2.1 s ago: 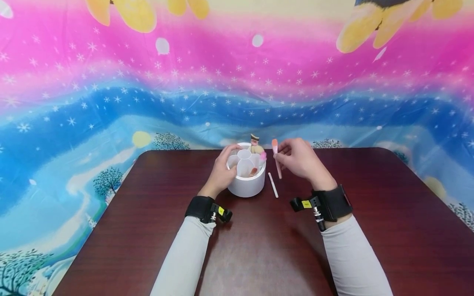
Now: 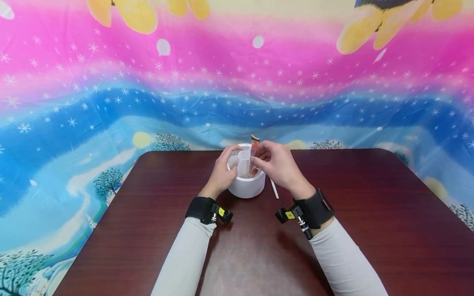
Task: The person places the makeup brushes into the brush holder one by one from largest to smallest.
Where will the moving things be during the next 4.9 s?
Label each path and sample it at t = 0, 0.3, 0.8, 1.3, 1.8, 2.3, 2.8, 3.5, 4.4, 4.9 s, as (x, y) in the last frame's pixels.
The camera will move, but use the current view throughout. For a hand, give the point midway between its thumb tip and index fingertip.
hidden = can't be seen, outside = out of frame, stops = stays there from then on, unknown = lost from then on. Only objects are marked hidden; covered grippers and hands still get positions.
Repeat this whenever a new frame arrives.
pink makeup brush with orange bristles: (251, 160) (249, 172) stops
thin white makeup brush: (274, 187) (274, 187) (274, 187) (274, 187) (274, 187) (274, 187) (274, 186) (278, 187) (280, 166) (276, 151)
right hand: (255, 158) (255, 158) (265, 149) (281, 145) (280, 164) (276, 176) (276, 181) (280, 183) (281, 162) (278, 147)

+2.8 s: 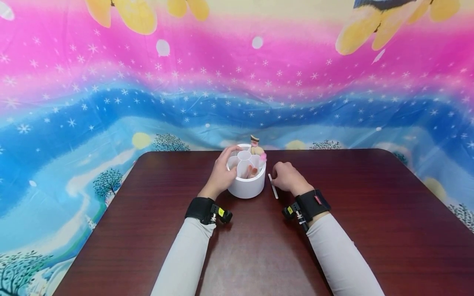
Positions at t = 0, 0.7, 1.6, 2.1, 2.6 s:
thin white makeup brush: (273, 187) (278, 187) (280, 166) (275, 151) (270, 147)
right hand: (275, 181) (280, 184) (281, 162) (277, 147) (273, 143)

